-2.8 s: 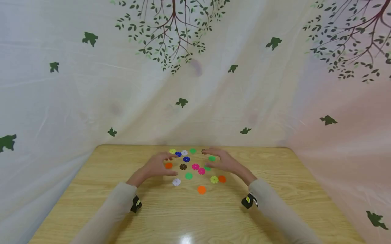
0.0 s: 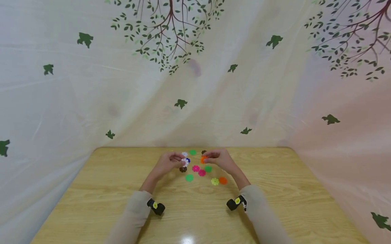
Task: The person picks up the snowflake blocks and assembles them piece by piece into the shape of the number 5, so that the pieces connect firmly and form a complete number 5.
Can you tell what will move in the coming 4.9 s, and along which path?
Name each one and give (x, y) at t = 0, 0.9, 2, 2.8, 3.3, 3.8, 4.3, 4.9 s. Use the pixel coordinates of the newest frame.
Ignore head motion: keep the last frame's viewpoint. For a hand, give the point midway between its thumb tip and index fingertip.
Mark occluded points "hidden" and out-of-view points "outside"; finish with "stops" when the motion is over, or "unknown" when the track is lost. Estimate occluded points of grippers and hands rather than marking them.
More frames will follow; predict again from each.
orange snowflake block: (203, 160) (197, 157) (196, 158) stops
yellow snowflake block: (215, 182) (215, 182) (215, 182) (215, 182) (215, 182) (213, 179) (206, 158) (202, 155)
left hand: (185, 161) (192, 158) (192, 157) (191, 154) stops
right hand: (203, 159) (198, 156) (197, 157) (203, 159) (214, 180) (212, 179) (206, 157) (203, 154)

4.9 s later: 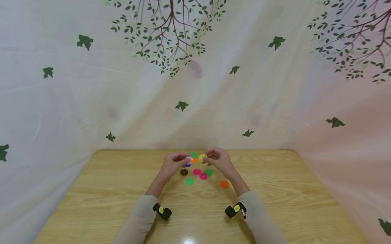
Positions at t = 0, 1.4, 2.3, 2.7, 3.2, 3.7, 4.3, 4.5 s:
white snowflake block: (189, 161) (189, 163) (188, 162) (188, 163) (184, 164) (178, 159) stops
yellow snowflake block: (203, 158) (200, 161) (199, 161) (199, 161) (195, 159) (190, 157) stops
right hand: (204, 157) (202, 158) (201, 159) (200, 159) (204, 162) (221, 179) (224, 184) (223, 184)

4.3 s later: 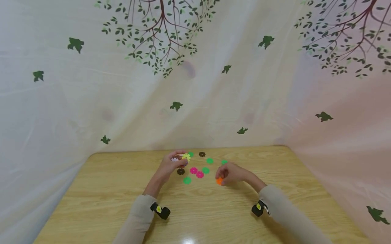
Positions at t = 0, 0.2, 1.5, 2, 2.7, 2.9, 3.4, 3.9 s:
orange snowflake block: (219, 181) (218, 181) (192, 154) (191, 156) (191, 158) stops
right hand: (220, 182) (219, 181) (194, 153) (193, 155) (193, 158) stops

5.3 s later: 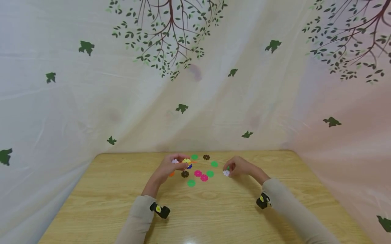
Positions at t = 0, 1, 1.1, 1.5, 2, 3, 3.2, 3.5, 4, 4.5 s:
white snowflake block: (175, 161) (174, 161) (174, 161) (175, 160) (175, 160) (174, 161) (174, 160) (174, 160) (181, 175) (180, 173)
orange snowflake block: (181, 161) (180, 160) (180, 160) (180, 159) (180, 160) hidden hidden hidden (186, 171) (183, 169)
white snowflake block: (226, 173) (208, 159) (205, 157) (200, 156) (199, 158) (197, 158) (196, 157) (197, 157) (198, 157) (195, 153)
right hand: (227, 173) (207, 157) (204, 156) (200, 155) (199, 156) (197, 155) (196, 155) (197, 155) (199, 154) (197, 150)

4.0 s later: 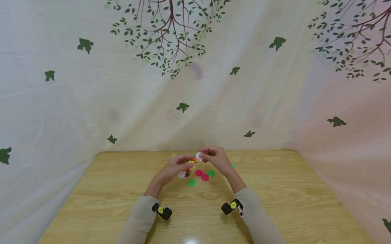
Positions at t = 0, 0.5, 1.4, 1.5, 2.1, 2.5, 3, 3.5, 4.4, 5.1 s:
white snowflake block: (181, 175) (181, 173) (176, 169) (176, 169) (176, 170) (176, 169) (176, 169) (177, 168) (179, 168) (181, 168)
orange snowflake block: (186, 170) (184, 168) (180, 164) (180, 164) (180, 165) (180, 165) (180, 164) (181, 163) hidden hidden
yellow snowflake block: (191, 163) (188, 162) (183, 158) (183, 158) (183, 158) (182, 158) (183, 158) stops
orange snowflake block: (195, 161) (192, 158) (186, 152) (186, 152) (186, 153) (186, 153) (186, 153) (186, 152) stops
white snowflake block: (199, 157) (196, 152) (189, 147) (189, 147) (189, 148) (189, 148) (189, 148) (188, 147) stops
pink snowflake block: (205, 178) (205, 178) (205, 178) (205, 178) (204, 177) (203, 178) (192, 171) (185, 171) stops
left hand: (195, 161) (193, 155) (186, 150) (186, 150) (187, 150) (186, 150) (186, 150) (186, 149) stops
right hand: (200, 153) (197, 150) (205, 175) (205, 176) (204, 177) (204, 176) (193, 170) (185, 170) stops

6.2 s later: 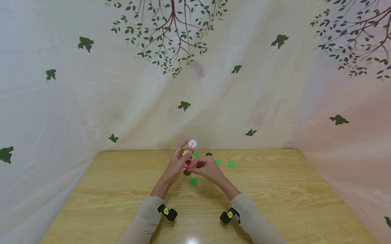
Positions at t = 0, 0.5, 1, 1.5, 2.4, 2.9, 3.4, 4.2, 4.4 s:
white snowflake block: (185, 167) (183, 166) (178, 165) stops
yellow snowflake block: (185, 153) (181, 151) (178, 151) (180, 151) (179, 151) stops
orange snowflake block: (190, 150) (185, 147) (181, 146) (184, 147) (183, 147) (180, 146) stops
white snowflake block: (192, 144) (186, 142) (183, 140) (186, 142) (185, 142) stops
pink snowflake block: (189, 168) (188, 167) (183, 166) stops
green snowflake block: hidden hidden (212, 172) (212, 172) (210, 171) (197, 164) (188, 163) stops
left hand: (191, 146) (185, 144) (182, 142) (185, 144) (184, 144) (181, 142) stops
right hand: (189, 169) (189, 168) (201, 168) (213, 170) (211, 171) (197, 163) (190, 162) stops

